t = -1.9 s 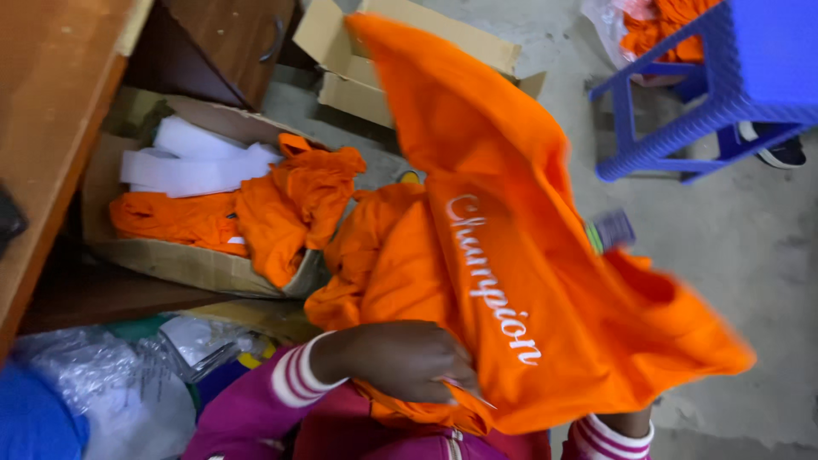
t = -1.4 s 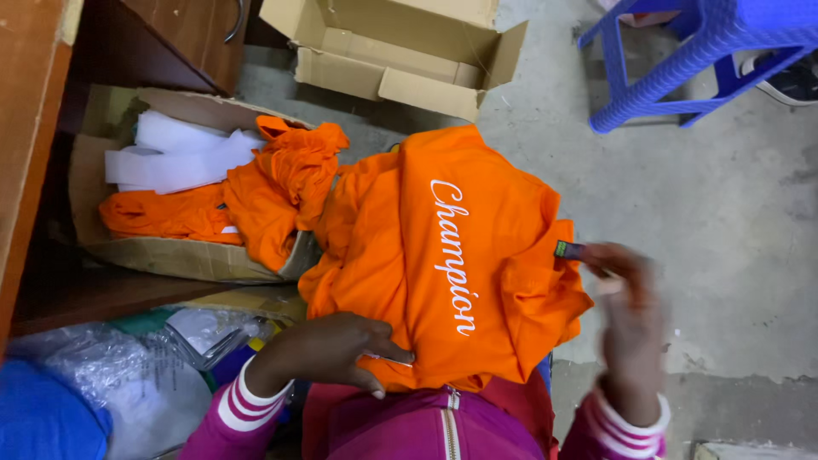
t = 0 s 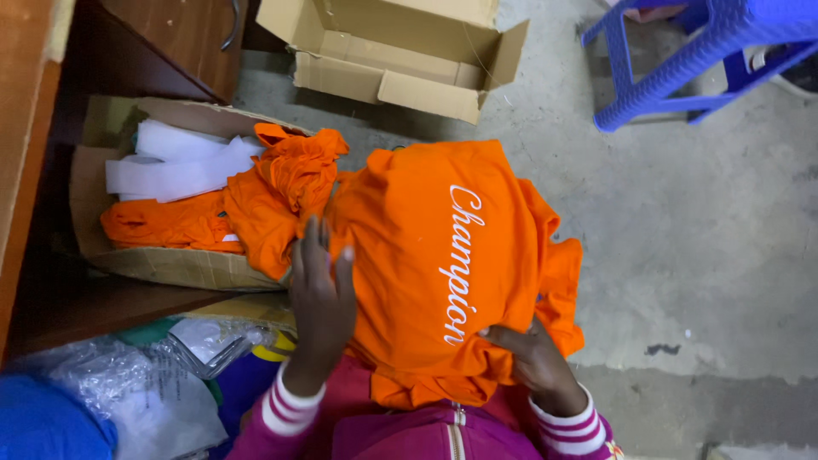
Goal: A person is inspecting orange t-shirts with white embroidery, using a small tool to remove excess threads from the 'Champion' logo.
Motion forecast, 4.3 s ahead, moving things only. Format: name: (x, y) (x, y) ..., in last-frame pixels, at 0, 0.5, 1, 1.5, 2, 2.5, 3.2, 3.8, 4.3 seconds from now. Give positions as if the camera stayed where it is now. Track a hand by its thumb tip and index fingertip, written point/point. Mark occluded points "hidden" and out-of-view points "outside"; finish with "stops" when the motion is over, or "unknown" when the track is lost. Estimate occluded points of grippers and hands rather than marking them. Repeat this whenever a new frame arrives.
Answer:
left hand: (354, 262)/(326, 230) (445, 336)/(441, 310) (446, 342)/(437, 316) (445, 339)/(443, 317) (443, 344)/(436, 320) (445, 344)/(438, 318) stops
right hand: (484, 339)/(470, 311) (474, 307)/(470, 285) (471, 314)/(466, 307) (472, 326)/(473, 310) (476, 327)/(476, 311) stops

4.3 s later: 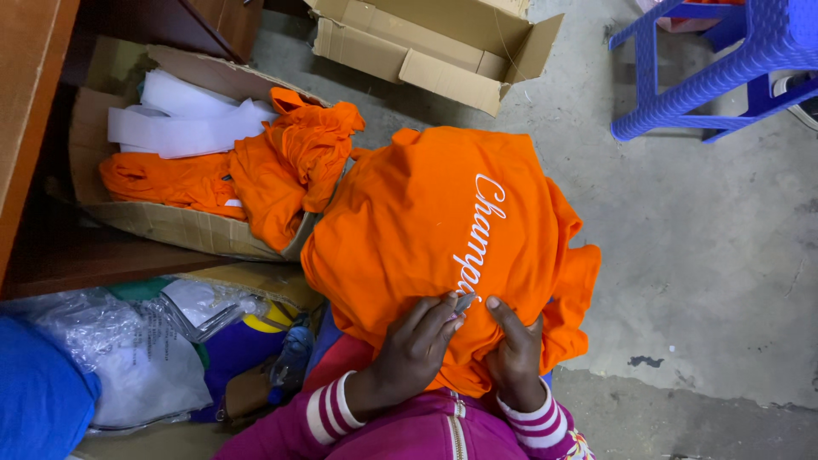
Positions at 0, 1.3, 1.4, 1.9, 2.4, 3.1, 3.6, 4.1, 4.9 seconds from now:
small metal thread snips: (461, 304) (407, 201) (393, 196) hidden hidden hidden (365, 292) (222, 289) (466, 345)
orange Champion t-shirt: (447, 249) (468, 257) (477, 257) (477, 254) (470, 250) (593, 296) stops
orange Champion t-shirt: (291, 170) (291, 170) (291, 170) (287, 163) (288, 160) (415, 214) (431, 228) (403, 229) (448, 226)
left hand: (459, 327)/(458, 303) (404, 216)/(415, 184) (389, 213)/(396, 181) (287, 228)/(271, 220) (276, 221)/(278, 207) (465, 338)/(505, 322) (386, 305)/(377, 264) (245, 256)/(259, 242) (469, 339)/(477, 332)
right hand: (487, 322)/(493, 306) (547, 340)/(523, 320) (543, 338)/(519, 316) (628, 287)/(622, 295) (602, 279)/(591, 285) (534, 325)/(548, 281) (553, 273)/(553, 249) (502, 304)/(498, 293) (511, 282)/(503, 241)

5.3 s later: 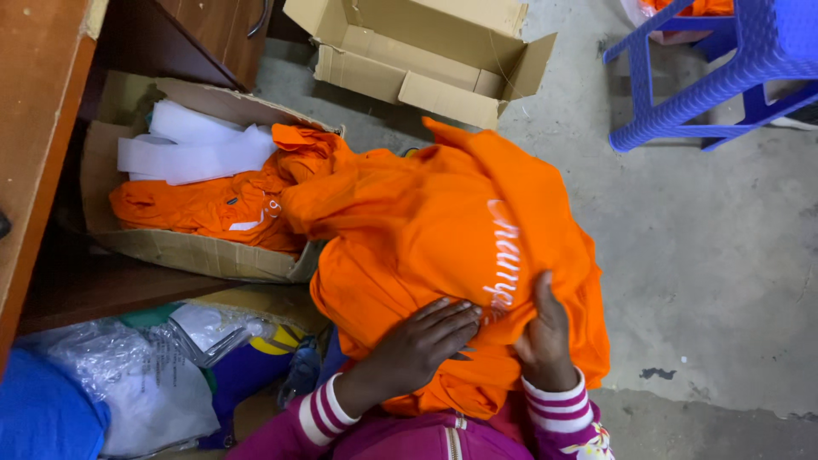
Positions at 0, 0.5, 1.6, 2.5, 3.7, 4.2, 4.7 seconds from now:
small metal thread snips: (463, 353) (462, 291) (480, 342) (477, 334) (409, 284) (435, 338) hidden
orange Champion t-shirt: (454, 236) (468, 243) (477, 256) (479, 255) (462, 264) (334, 238) hidden
left hand: (461, 355)/(481, 334) (479, 315)/(466, 274) (476, 364)/(474, 321) (472, 356)/(472, 325) (431, 290)/(411, 240) (430, 331)/(442, 313) (365, 229)/(379, 214)
right hand: (547, 287)/(514, 268) (513, 321)/(495, 300) (498, 338)/(489, 342) (495, 340)/(484, 333) (524, 353)/(519, 320) unknown

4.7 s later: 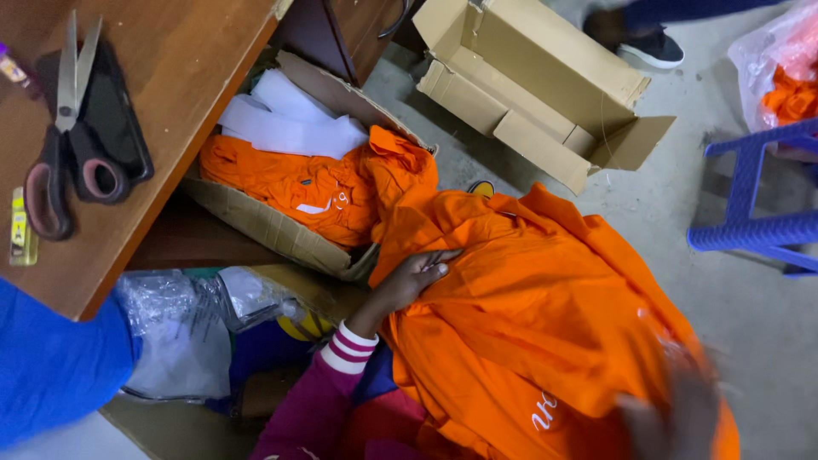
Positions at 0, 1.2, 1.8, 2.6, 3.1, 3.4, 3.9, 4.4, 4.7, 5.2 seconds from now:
small metal thread snips: hidden outside hidden hidden hidden (374, 269) hidden hidden hidden hidden
orange Champion t-shirt: (403, 179) (460, 285) (389, 217) (475, 302) (480, 289) (485, 283) (475, 273) (546, 336) (544, 325) (525, 316)
left hand: (446, 272)/(460, 259) outside (422, 267)/(432, 273) outside (421, 279)/(415, 256) (401, 278)/(403, 273) (359, 302)/(362, 298) outside (533, 418)/(527, 395) outside

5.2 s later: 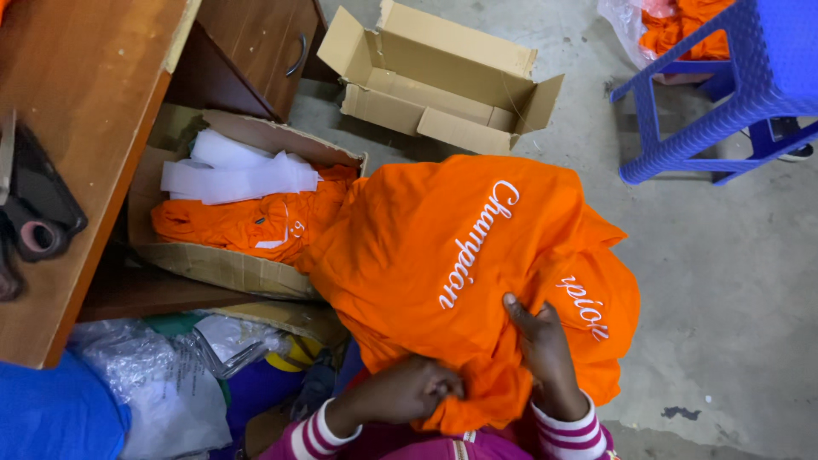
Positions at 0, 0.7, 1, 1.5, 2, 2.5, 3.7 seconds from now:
orange Champion t-shirt: (454, 256) (453, 251) (453, 251) (456, 252) (456, 252) (457, 252) (473, 250)
orange Champion t-shirt: (243, 225) (243, 225) (243, 225) (243, 225) (243, 225) (243, 225) (260, 221)
left hand: (443, 409)/(459, 413) (452, 324)/(453, 301) (461, 326)/(460, 298) (462, 325)/(461, 297) (465, 322)/(464, 299) (465, 319)/(464, 295) (281, 243)/(280, 250)
right hand: (506, 302)/(494, 293) (481, 315)/(483, 285) (492, 306)/(505, 277) (492, 306)/(501, 276) (493, 308)/(497, 278) (494, 308)/(491, 283) (438, 300)/(456, 254)

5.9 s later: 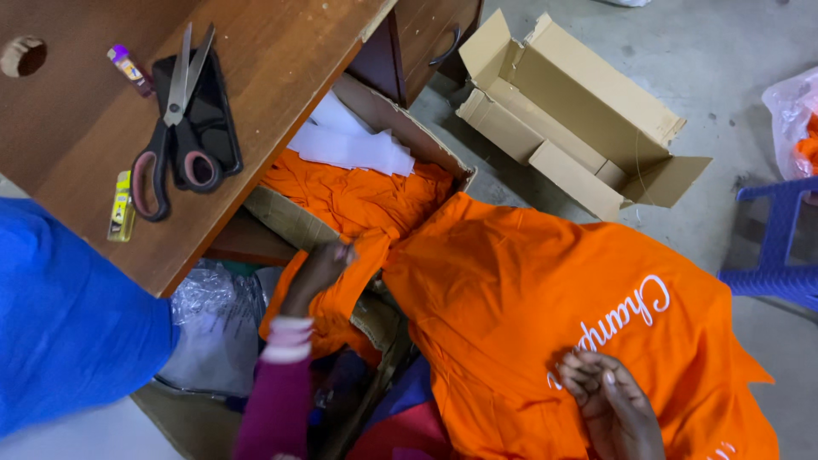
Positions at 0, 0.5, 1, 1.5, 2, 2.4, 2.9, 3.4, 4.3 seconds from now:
small metal thread snips: hidden hidden (345, 202) (320, 211) (283, 224) (273, 239) (389, 334) (530, 451) (503, 379)
orange Champion t-shirt: (364, 198) (368, 195) (399, 185) (628, 334) (627, 317) (594, 345) (536, 355) (553, 372) (591, 375)
left hand: (351, 257)/(357, 268) (377, 211)/(383, 208) (378, 214)/(368, 213) (578, 405)/(590, 393) (308, 246)/(312, 231) (319, 250)/(309, 256) (545, 334)/(524, 318) outside (538, 406)/(511, 414)
right hand: (608, 385)/(584, 364) (597, 389)/(576, 375) (583, 381)/(567, 362) (641, 418)/(645, 415) (807, 433)/(792, 439) outside/(746, 438) outside (607, 404)/(592, 364) outside/(707, 426)

